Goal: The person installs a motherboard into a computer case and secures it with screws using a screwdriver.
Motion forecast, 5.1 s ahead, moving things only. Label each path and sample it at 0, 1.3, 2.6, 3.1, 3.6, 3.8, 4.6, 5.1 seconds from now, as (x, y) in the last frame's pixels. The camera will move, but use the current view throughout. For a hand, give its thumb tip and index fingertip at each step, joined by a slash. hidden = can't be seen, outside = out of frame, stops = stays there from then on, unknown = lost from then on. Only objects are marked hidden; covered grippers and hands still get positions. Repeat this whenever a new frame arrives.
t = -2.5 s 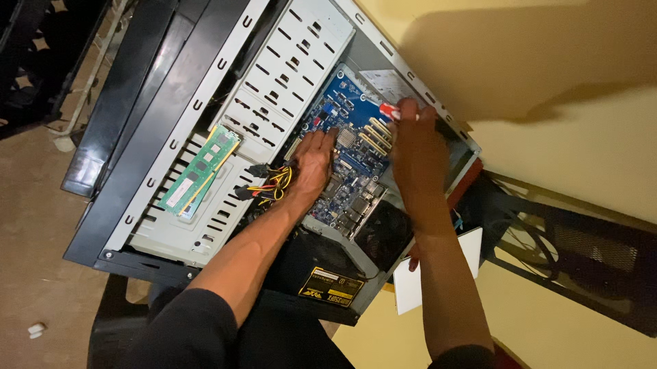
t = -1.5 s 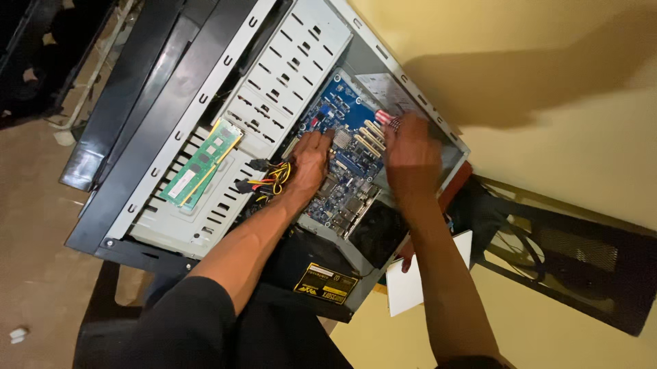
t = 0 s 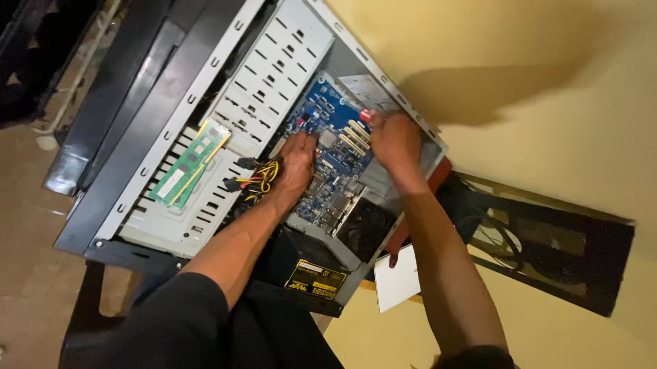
red and white screwdriver: (365, 115) (359, 121) (365, 114) (365, 119) (364, 117) (361, 114) (367, 114) (371, 127)
left hand: (321, 152)/(317, 139) (320, 149)/(317, 140) (315, 155)/(315, 151) (314, 157)/(316, 149) (314, 154)/(316, 150) (313, 151)/(317, 148) (312, 155)/(315, 149) (313, 153)/(316, 155)
right hand: (370, 114)/(376, 134) (351, 134)/(386, 117) (373, 127)/(379, 119) (372, 132)/(380, 119) (364, 136)/(388, 109) (366, 124)/(374, 114) (370, 126)/(381, 119) (375, 124)/(375, 139)

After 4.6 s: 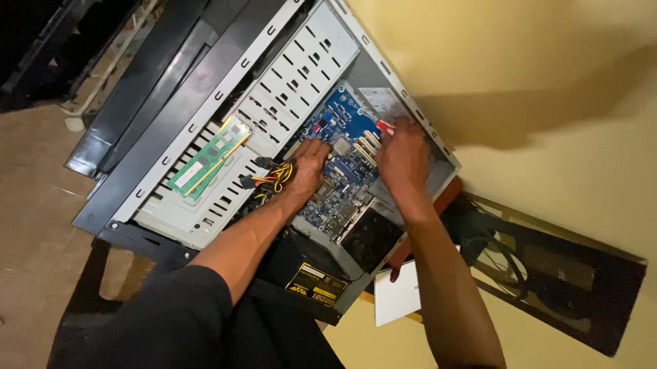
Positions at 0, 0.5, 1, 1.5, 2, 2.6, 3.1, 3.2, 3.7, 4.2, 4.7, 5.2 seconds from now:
red and white screwdriver: (382, 125) (385, 138) (407, 288) (382, 306) (402, 310) (381, 289) (375, 275) (372, 273) (367, 270) (405, 325) (379, 361) (372, 359)
small metal screw: hidden hidden hidden hidden hidden hidden hidden hidden hidden hidden (354, 298) (342, 308)
left hand: (324, 160)/(327, 155) (325, 158)/(328, 160) (309, 156)/(324, 147) (312, 157)/(326, 153) (311, 161)/(322, 150) (272, 158)/(255, 149) (257, 146)/(247, 138) (257, 144)/(250, 139) (339, 194)/(332, 181) (340, 271)/(345, 272) (343, 301)/(348, 298) (338, 311)/(340, 302)
right hand: (384, 137)/(396, 131) (390, 135)/(388, 150) (413, 308)/(404, 300) (385, 333)/(382, 317) (406, 333)/(397, 320) (383, 303)/(388, 294) (371, 290)/(381, 280) (370, 286)/(379, 277) (367, 287)/(375, 278) (406, 345)/(409, 332) outside/(393, 362) outside/(391, 363)

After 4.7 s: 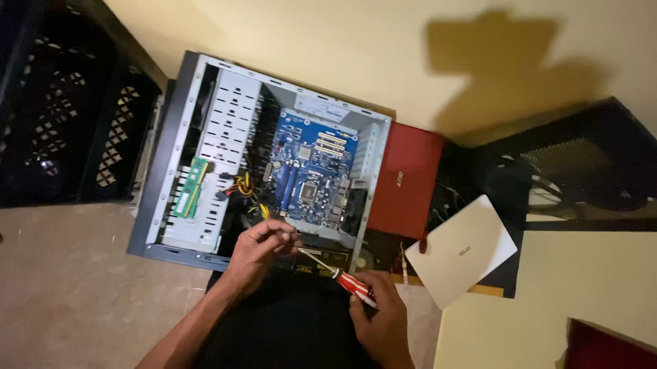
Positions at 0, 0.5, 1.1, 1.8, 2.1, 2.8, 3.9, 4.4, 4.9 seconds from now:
red and white screwdriver: (341, 277) (316, 267) (306, 277) (350, 286) (348, 275) (307, 234) (329, 238) (313, 234) (284, 232)
bundle of yellow, red and black power cables: (243, 186) (243, 186) (243, 186) (240, 186) (236, 193) (264, 236) (274, 238) (269, 224) (243, 204)
small metal screw: (298, 232) (277, 234) (268, 244) (322, 248) (321, 243) (284, 213) hidden (292, 211) (271, 218)
left hand: (288, 236)/(293, 233) (272, 236)/(275, 231) (266, 248)/(270, 241) (262, 215)/(279, 208) (261, 231)/(255, 237) (257, 236)/(260, 240) (255, 211)/(258, 214) (243, 202)/(245, 202) (278, 203)/(282, 208)
right hand: (355, 294)/(355, 276) (327, 290)/(332, 265) (317, 296)/(315, 271) (354, 300)/(358, 287) (353, 291)/(358, 277) (313, 249)/(315, 236) (331, 252)/(337, 238) (315, 249)/(323, 237) (290, 251)/(293, 233)

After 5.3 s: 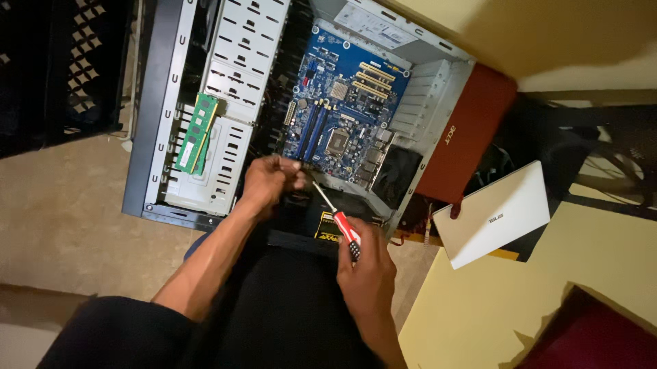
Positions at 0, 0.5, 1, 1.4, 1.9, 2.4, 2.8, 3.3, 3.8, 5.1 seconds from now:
red and white screwdriver: (338, 215) (311, 187) (297, 175) (287, 173) (279, 169) (276, 164) (272, 167) (276, 167) (280, 166) (384, 144)
bundle of yellow, red and black power cables: (279, 177) (290, 190) hidden hidden hidden hidden hidden hidden hidden (315, 177)
left hand: (300, 168)/(299, 168) (274, 155)/(268, 164) (275, 170)/(274, 171) (274, 171)/(272, 169) (277, 171)/(273, 171) (283, 170)/(280, 172) (283, 172)/(281, 176) (288, 166)/(288, 171) (285, 163)/(287, 171) (292, 155)/(288, 165)
right hand: (344, 240)/(349, 221) (313, 201)/(315, 183) (297, 188)/(299, 172) (286, 189)/(289, 179) (274, 179)/(287, 173) (277, 179)/(285, 157) (277, 176)/(283, 170) (268, 180)/(273, 181) (271, 169)/(291, 173) (380, 152)/(390, 144)

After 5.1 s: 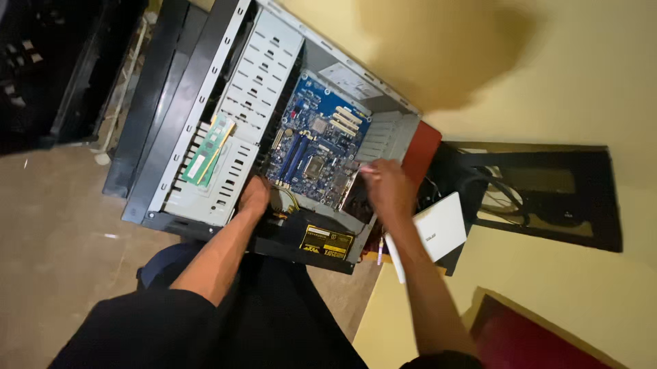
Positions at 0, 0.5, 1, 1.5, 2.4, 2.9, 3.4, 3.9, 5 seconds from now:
red and white screwdriver: (365, 168) (373, 160) (371, 157) (369, 157) (366, 154) stops
right hand: (363, 174)/(370, 169) (373, 162)/(377, 156) (371, 161)/(376, 152) (369, 162)/(376, 154) (366, 154)/(379, 150) (367, 152)/(378, 141) (364, 154)/(373, 155) (365, 160)/(374, 166) (366, 151)/(374, 151)

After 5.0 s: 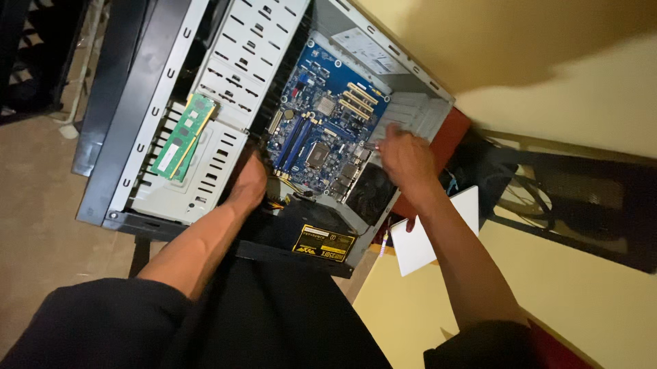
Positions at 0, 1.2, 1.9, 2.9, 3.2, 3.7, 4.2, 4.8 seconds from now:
left hand: (251, 160)/(249, 157) (252, 165)/(250, 158) (252, 167)/(250, 159) (261, 165)/(260, 156) (258, 159)/(253, 147) (263, 169)/(257, 162) (265, 159)/(251, 158) (259, 167)/(252, 161)
right hand: (381, 144)/(391, 143) (384, 145)/(402, 145) (390, 147)/(406, 138) (384, 142)/(396, 154) (386, 150)/(394, 141) (382, 152)/(389, 129) (371, 142)/(399, 130) (372, 147)/(387, 135)

